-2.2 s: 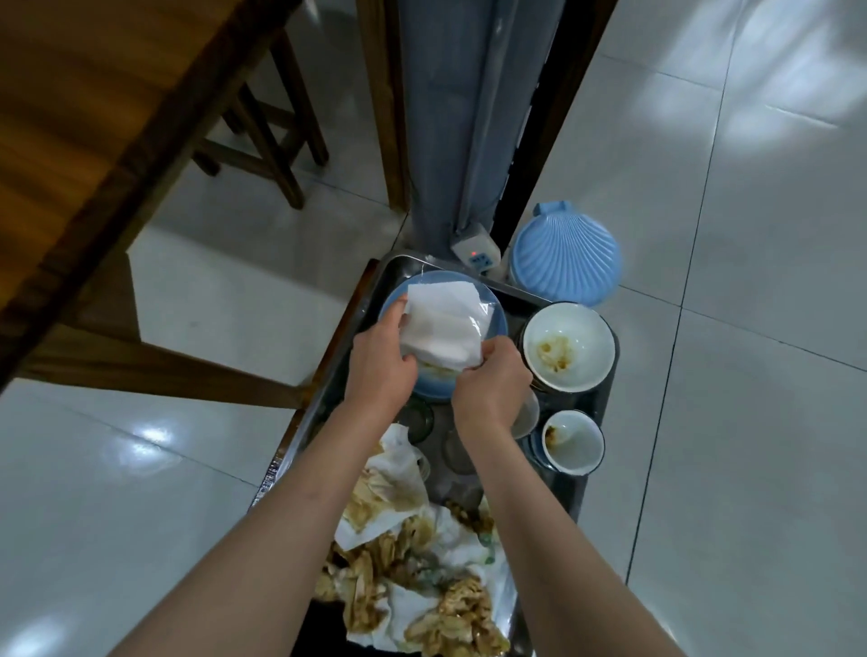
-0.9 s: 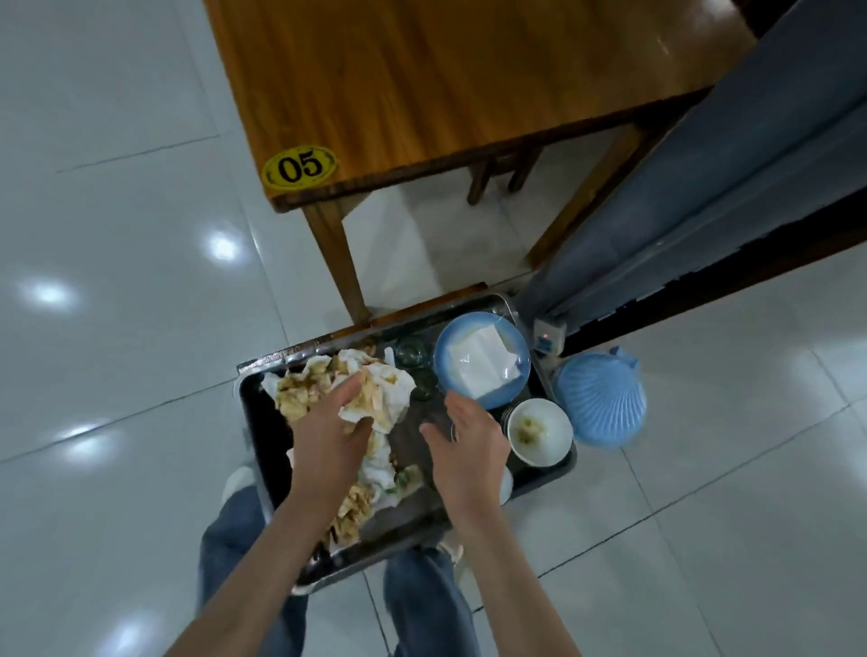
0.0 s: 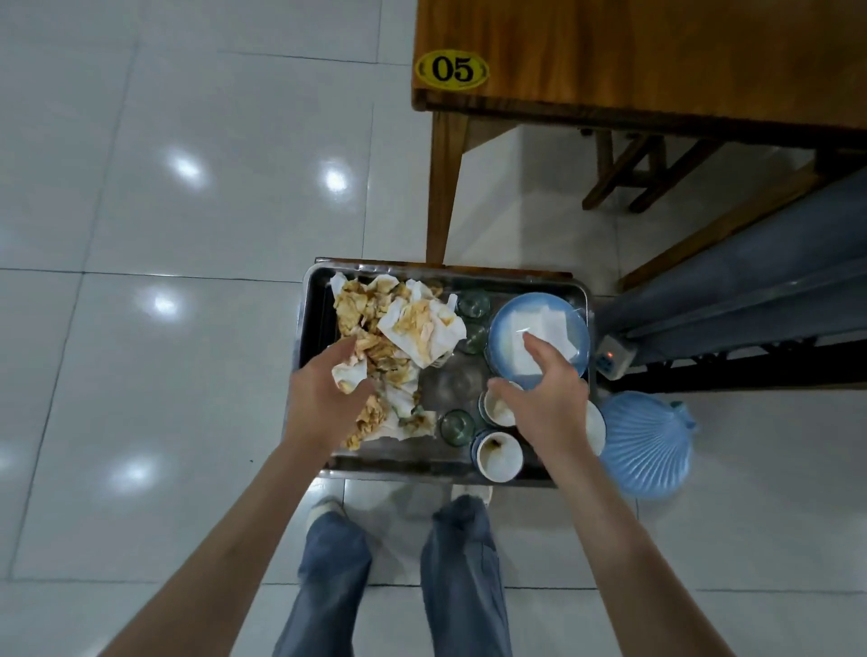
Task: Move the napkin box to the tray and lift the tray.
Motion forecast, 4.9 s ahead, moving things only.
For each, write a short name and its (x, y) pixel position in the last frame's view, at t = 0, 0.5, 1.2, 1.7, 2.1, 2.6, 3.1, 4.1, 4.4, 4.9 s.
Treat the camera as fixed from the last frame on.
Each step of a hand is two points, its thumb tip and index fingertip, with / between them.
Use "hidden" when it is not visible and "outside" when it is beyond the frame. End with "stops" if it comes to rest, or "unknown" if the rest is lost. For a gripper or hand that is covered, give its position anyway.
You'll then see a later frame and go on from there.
left hand: (371, 380)/(356, 335) (339, 353)/(316, 322) (328, 343)/(308, 317) (304, 334)/(294, 331) (295, 338)/(290, 336) (293, 338)/(291, 341) (295, 338)/(291, 339) (294, 338)/(290, 333) stops
right hand: (491, 375)/(523, 332) (558, 329)/(585, 305) (568, 339)/(584, 337) (601, 346)/(599, 351) (599, 340)/(600, 369) (596, 338)/(600, 376) (590, 335)/(593, 371) (589, 343)/(588, 344) stops

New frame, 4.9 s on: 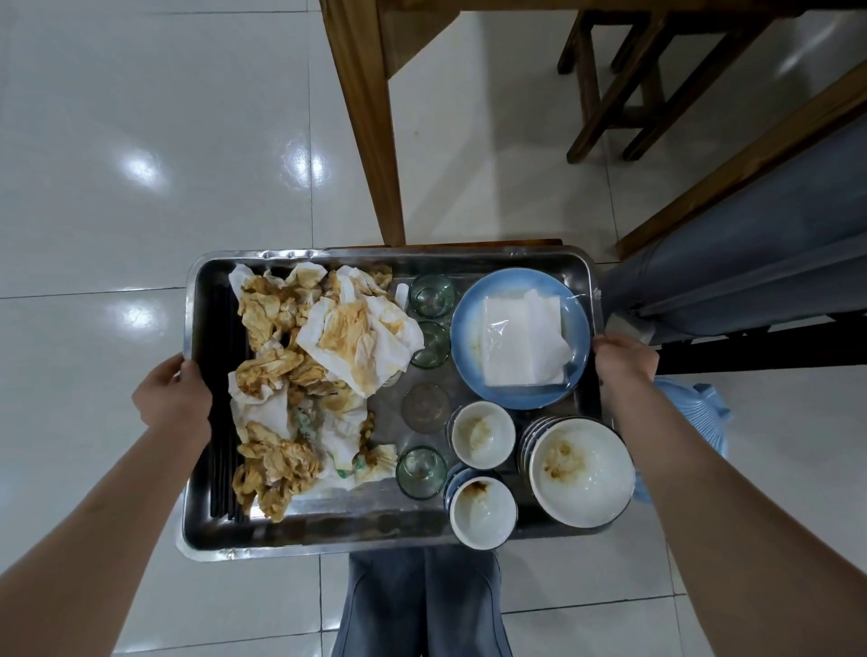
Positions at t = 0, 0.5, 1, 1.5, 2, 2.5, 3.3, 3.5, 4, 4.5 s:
white napkin pack in clear plastic: (523, 340) (537, 349) (601, 428) outside outside outside outside outside outside outside
metal tray with dirty dishes and used napkins: (393, 396) (394, 413) (387, 485) outside outside outside outside outside outside outside
left hand: (185, 364)/(181, 352) (167, 373)/(165, 358) (76, 391)/(83, 371) (8, 437)/(38, 403) outside/(428, 566) outside outside outside outside outside
right hand: (597, 339)/(596, 331) (618, 344)/(617, 339) (707, 442)/(694, 434) outside outside outside outside outside outside outside

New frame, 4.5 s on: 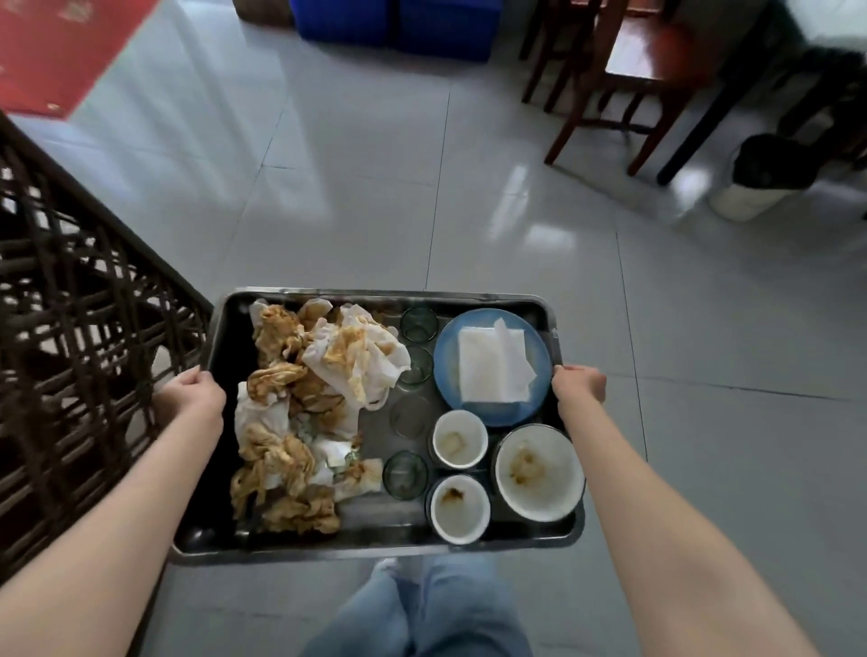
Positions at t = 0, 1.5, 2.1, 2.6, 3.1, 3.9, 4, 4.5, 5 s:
white napkin pack in clear plastic: (493, 363) outside outside outside outside outside outside outside outside
metal tray with dirty dishes and used napkins: (382, 417) outside outside outside outside outside outside outside outside
left hand: (201, 375)/(200, 373) outside outside outside outside outside outside outside outside
right hand: (556, 371)/(560, 370) outside outside outside outside outside outside outside outside

